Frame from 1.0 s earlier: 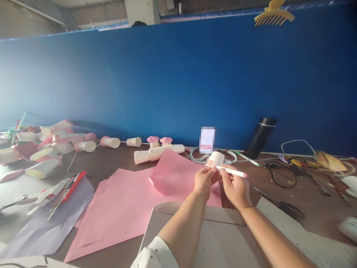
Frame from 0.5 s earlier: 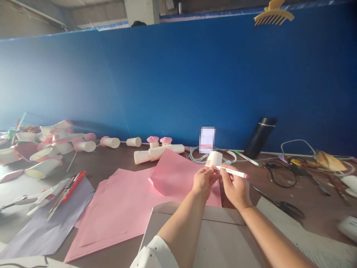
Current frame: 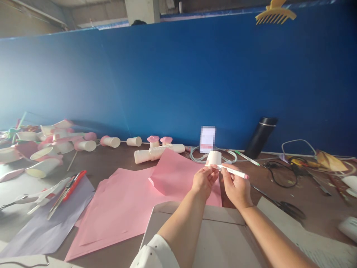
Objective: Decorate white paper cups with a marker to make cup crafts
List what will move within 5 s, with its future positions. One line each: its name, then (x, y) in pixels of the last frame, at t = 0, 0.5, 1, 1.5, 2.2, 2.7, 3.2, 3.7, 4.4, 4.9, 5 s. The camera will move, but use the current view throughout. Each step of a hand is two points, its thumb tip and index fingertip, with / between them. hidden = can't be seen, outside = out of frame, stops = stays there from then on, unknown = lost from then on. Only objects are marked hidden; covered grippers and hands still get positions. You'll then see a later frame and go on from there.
left hand: (212, 166)/(214, 166) (214, 165)/(214, 167) (214, 165)/(214, 167) (215, 166)/(215, 169) (215, 165)/(215, 169) (215, 165)/(215, 169) (215, 166)/(215, 169) (213, 166)/(215, 167) (212, 164)/(212, 164) (220, 166)/(221, 168) (221, 167)/(222, 169)

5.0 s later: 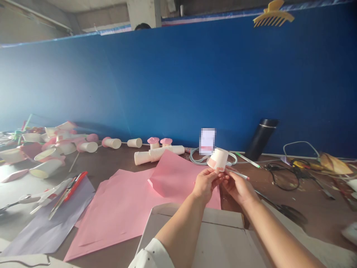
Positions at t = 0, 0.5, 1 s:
left hand: (220, 169)/(221, 171) (229, 175)/(230, 172) (218, 167)/(223, 170)
right hand: (225, 170)/(226, 166) (227, 171)/(229, 169) (225, 172)/(226, 174)

